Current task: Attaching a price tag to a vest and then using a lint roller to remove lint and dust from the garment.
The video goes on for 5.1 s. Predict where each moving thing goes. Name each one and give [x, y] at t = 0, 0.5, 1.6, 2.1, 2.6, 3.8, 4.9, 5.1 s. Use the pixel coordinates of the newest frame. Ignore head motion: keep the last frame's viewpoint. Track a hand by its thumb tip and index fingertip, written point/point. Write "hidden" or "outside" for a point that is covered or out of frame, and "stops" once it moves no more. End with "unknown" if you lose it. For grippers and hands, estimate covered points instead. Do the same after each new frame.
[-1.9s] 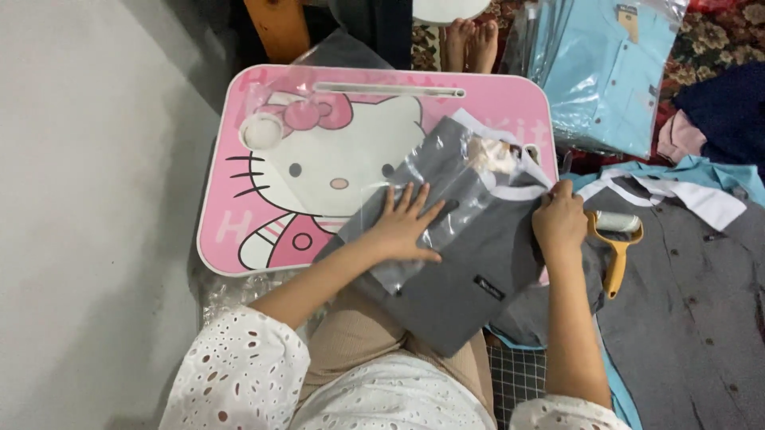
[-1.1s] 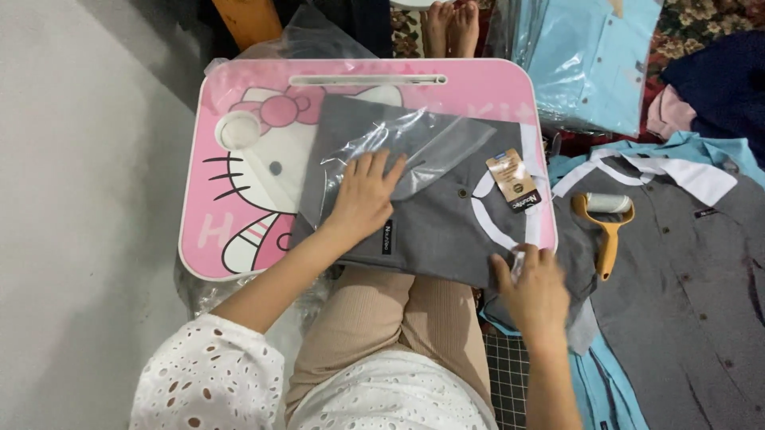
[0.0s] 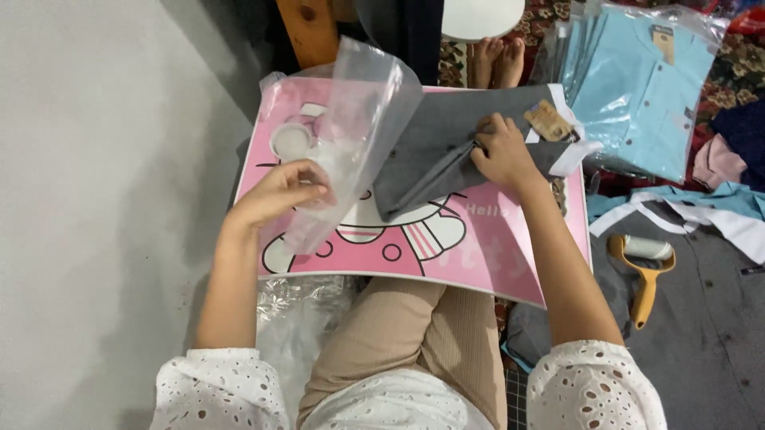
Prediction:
folded gray shirt with white collar and hang tag: [466, 143] [468, 198] [480, 202] [504, 232] [597, 232] [633, 255] [570, 299] [551, 272]
clear plastic garment bag: [353, 137] [351, 141] [383, 175] [385, 170] [400, 181] [411, 190] [421, 194] [434, 194]
left hand: [326, 192]/[327, 183] [339, 172]/[335, 160] [383, 187]/[385, 181] [388, 217]/[383, 196] [429, 208]/[421, 213] [485, 213]/[485, 204] [517, 211]/[525, 208] [537, 237]/[536, 236]
right hand: [474, 152]/[482, 155] [477, 230]/[486, 225] [478, 204]/[499, 164] [502, 236]/[538, 207] [615, 252]/[635, 256] [629, 295]/[656, 299] [546, 304]/[561, 287] [543, 285]/[566, 269]

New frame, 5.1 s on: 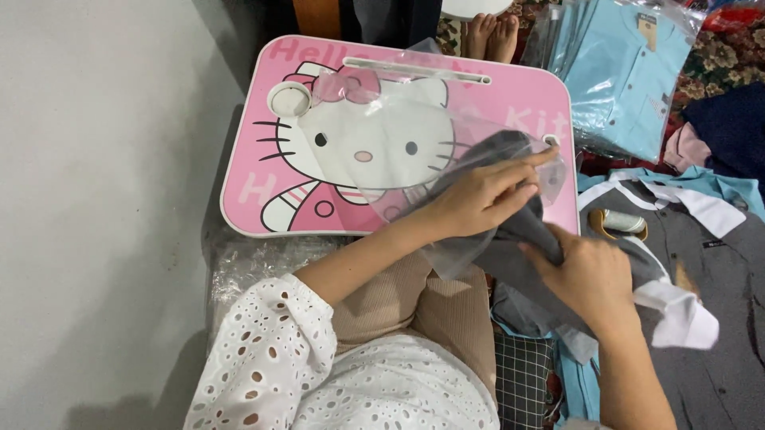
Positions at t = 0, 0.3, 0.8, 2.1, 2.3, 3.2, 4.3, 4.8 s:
folded gray shirt with white collar and hang tag: [538, 239] [493, 174] [478, 199] [470, 188] [467, 188] [472, 190] hidden hidden
clear plastic garment bag: [430, 155] [445, 132] [429, 137] [489, 124] [485, 129] [494, 138] hidden hidden
left hand: [528, 196]/[527, 195] [544, 186]/[547, 189] [524, 226]/[523, 207] [388, 197]/[384, 159] [409, 202]/[376, 156] [399, 205]/[383, 166] unknown
right hand: [530, 250]/[551, 236] [514, 199]/[521, 200] [463, 284]/[454, 260] [532, 220]/[545, 229] [521, 230]/[538, 220] [519, 253]/[534, 236] unknown

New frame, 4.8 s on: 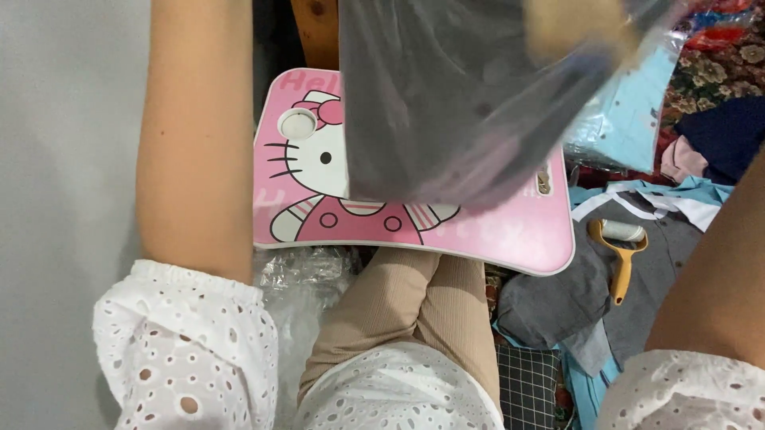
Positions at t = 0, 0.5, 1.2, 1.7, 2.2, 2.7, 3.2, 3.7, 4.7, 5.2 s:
folded gray shirt with white collar and hang tag: hidden [482, 89] [449, 171] [449, 171] [434, 175] [423, 195] [422, 205] [431, 208] [438, 200] [439, 213]
clear plastic garment bag: hidden [492, 88] [452, 194] [465, 200] [449, 196] [444, 197] [433, 193] [434, 200] [442, 192] [439, 205]

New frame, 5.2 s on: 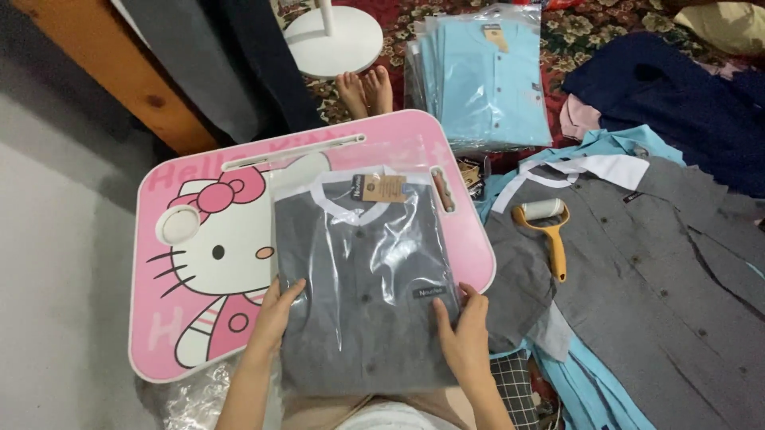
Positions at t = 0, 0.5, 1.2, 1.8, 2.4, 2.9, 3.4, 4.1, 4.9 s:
folded gray shirt with white collar and hang tag: [362, 281] [468, 171] [505, 69] [483, 78] stops
clear plastic garment bag: [362, 269] [462, 168] [503, 68] [492, 100] stops
lint roller with orange handle: [547, 231] [547, 231] [547, 231] [547, 231] [547, 231] [547, 238] [589, 406] [584, 403] [584, 403]
gray long-sleeved button shirt with white trim: [651, 275] [651, 275] [651, 275] [651, 275] [651, 275] [651, 275] [651, 275] [652, 294] [631, 268]
left hand: [301, 283]/[301, 271] [410, 167]/[407, 152] [483, 84]/[465, 64] [508, 157]/[516, 144] [484, 391]/[492, 383] [477, 321]/[475, 309] [475, 312]/[477, 305] [543, 302]/[539, 297] [583, 95]/[598, 98]
right hand: [437, 303]/[463, 286] [530, 208]/[544, 194] [550, 81]/[571, 70] [561, 192]/[580, 168] [557, 328]/[574, 309] [556, 276]/[569, 265] outside [621, 403]/[639, 390] [648, 369]/[655, 384]

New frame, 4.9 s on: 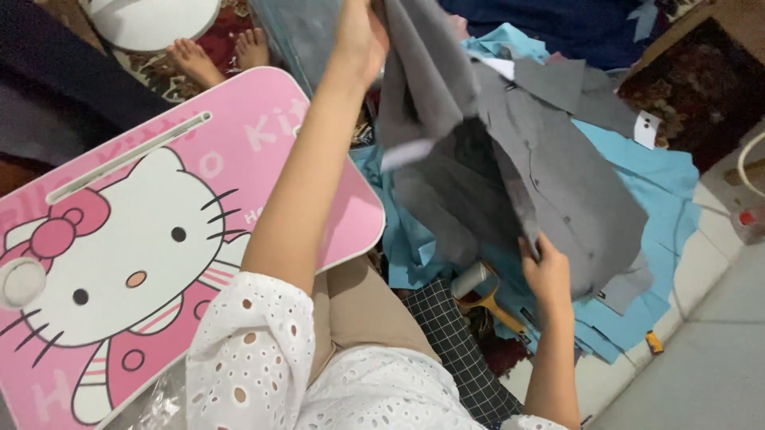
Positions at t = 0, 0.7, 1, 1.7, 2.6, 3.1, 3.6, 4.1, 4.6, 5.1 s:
lint roller with orange handle: [483, 297] [483, 297] [483, 297] [483, 297] [483, 297] [483, 297] [483, 297] [483, 297] [483, 297] [496, 277]
gray long-sleeved button shirt with white trim: [514, 155] [258, 143] [199, 211] [223, 237] [189, 255] [189, 231] [165, 220] [133, 244] [160, 232] [160, 232]
left hand: [378, 1]/[397, 0] [145, 150]/[187, 150] outside outside outside outside [9, 289]/outside outside [93, 294]/[59, 275] [109, 292]/[73, 275]
right hand: [521, 243]/[531, 253] [260, 290]/[252, 262] [211, 280]/[202, 275] [144, 225]/[125, 186] [174, 183]/[181, 161] [197, 107]/[188, 75] [211, 175]/[206, 132] [259, 191]/[246, 152] [233, 226]/[226, 185] [504, 292]/[531, 289]

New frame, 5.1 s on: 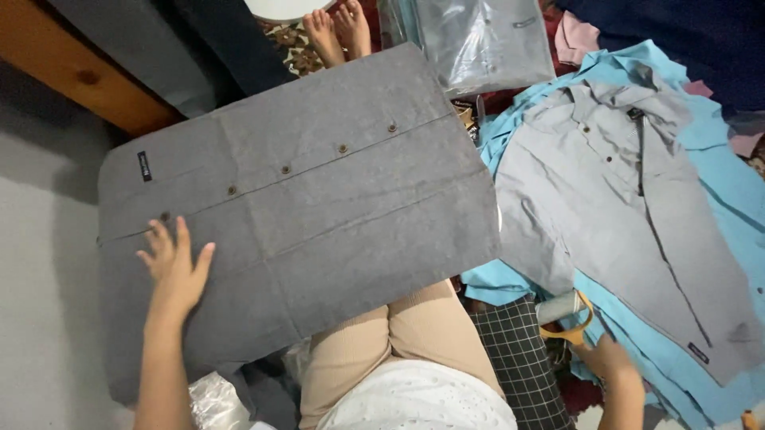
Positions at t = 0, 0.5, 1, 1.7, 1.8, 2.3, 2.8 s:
lint roller with orange handle: [569, 330] [585, 260] [390, 75] [480, 257] [430, 233] [344, 135] [422, 217]
left hand: [209, 248]/[178, 222] [351, 251]/[326, 215] [345, 245]/[327, 210] [346, 249]/[325, 212] [346, 250]/[310, 209] [345, 251]/[296, 207] [313, 284]/[303, 268]
right hand: [574, 348]/[603, 353] [579, 279]/[591, 283] [385, 81]/[413, 80] [472, 280]/[507, 282] [434, 243]/[451, 227] [342, 151]/[366, 123] [420, 240]/[433, 211]

